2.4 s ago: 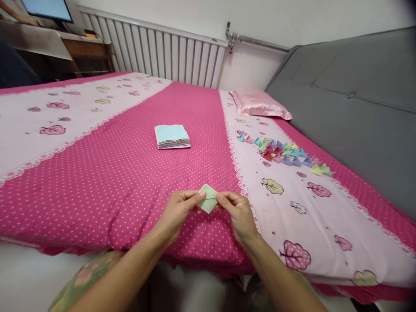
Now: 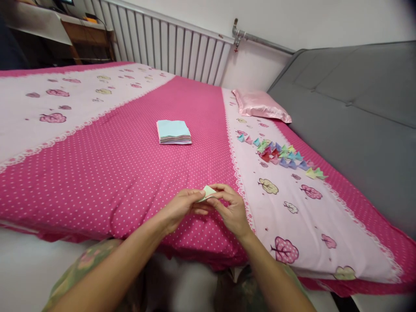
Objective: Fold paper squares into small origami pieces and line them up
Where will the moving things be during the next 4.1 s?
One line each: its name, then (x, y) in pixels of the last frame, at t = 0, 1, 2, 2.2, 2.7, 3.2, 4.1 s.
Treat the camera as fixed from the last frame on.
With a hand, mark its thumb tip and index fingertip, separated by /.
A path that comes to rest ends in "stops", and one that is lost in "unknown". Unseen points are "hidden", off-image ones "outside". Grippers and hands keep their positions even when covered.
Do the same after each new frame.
light green folded paper: (208, 193) (211, 199) (210, 194) (211, 197) (207, 202) (207, 197) (209, 192)
left hand: (209, 193)/(214, 198) (217, 206)/(221, 209) (214, 194)/(220, 199) (214, 197)/(217, 207) (213, 203)/(210, 213) (210, 196)/(207, 198) (214, 200)/(208, 203)
right hand: (210, 198)/(207, 197) (212, 198)/(208, 191) (215, 193)/(213, 190) (215, 194)/(212, 195) (210, 197)/(209, 195) (213, 194)/(211, 192) (213, 193)/(211, 193)

